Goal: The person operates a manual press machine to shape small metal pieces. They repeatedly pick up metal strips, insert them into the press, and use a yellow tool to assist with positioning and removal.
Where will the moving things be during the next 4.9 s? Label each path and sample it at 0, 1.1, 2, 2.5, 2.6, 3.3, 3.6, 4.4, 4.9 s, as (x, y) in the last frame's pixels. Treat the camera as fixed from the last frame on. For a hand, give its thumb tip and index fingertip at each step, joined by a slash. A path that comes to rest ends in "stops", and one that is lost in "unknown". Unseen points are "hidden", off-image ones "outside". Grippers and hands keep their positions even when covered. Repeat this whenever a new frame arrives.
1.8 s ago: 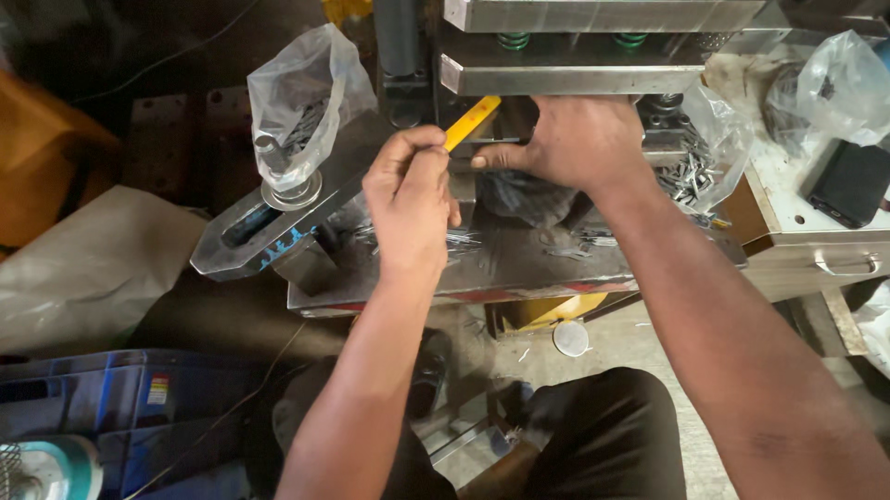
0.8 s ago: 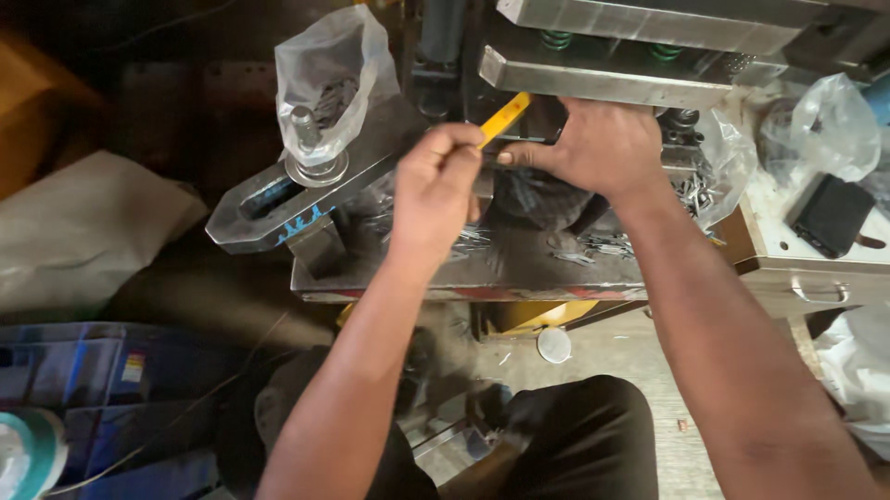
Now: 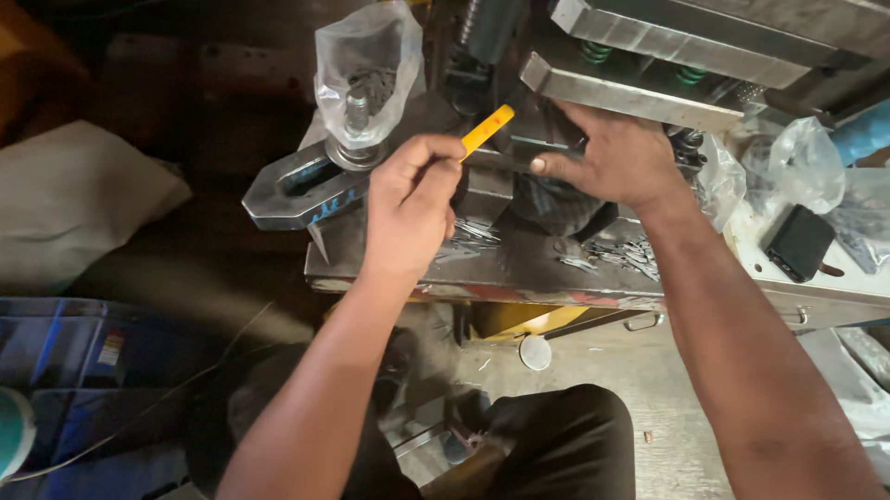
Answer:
yellow-handled tool: (484, 132) (446, 126) (460, 132) (456, 124) (454, 122) (454, 120) (454, 119) (453, 122) (442, 146)
left hand: (451, 164)/(462, 158) (439, 179)/(445, 166) (450, 181)/(454, 174) (448, 171)/(452, 163) (447, 172)/(451, 162) (446, 166)/(451, 158) (448, 165)/(453, 157) (445, 170)/(450, 164) (434, 172)/(440, 175)
right hand: (532, 171)/(551, 87) (455, 56)/(450, 37) (513, 174)/(534, 103) (536, 148)/(537, 142) (531, 156)/(538, 134) (540, 147)/(542, 131) (509, 172)/(539, 89) (542, 164)/(569, 84) unknown

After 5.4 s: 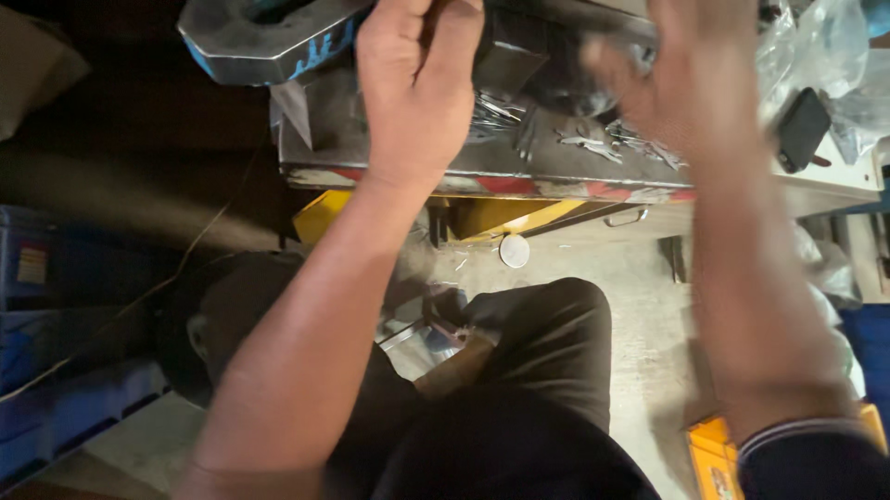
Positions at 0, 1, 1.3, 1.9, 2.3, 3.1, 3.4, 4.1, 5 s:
small thin metal strip: hidden hidden (597, 113) outside outside outside outside outside outside
left hand: outside/(477, 23) (458, 21)/(464, 19) (466, 22)/(472, 6) (470, 22)/(476, 11) (471, 21)/(478, 5) (484, 14)/outside (484, 14)/outside (477, 15)/outside (476, 19)/outside
right hand: (598, 49)/outside (552, 181)/(558, 171) (613, 120)/(614, 105) (656, 38)/(663, 20) outside outside outside outside outside

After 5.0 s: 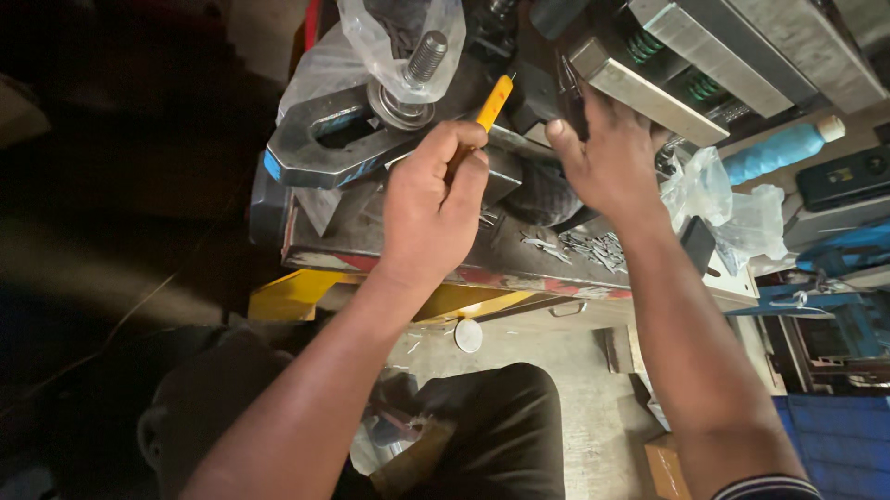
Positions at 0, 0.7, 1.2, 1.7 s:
yellow-handled tool: (492, 106) (550, 104) (562, 99) (566, 97)
left hand: (480, 157)/(484, 144) (521, 128)/(528, 122) (540, 112)/(548, 109) (549, 108)/(556, 104)
right hand: (554, 130)/(585, 76) (544, 157)/(583, 77) (537, 158)/(580, 87) (547, 154)/(578, 87)

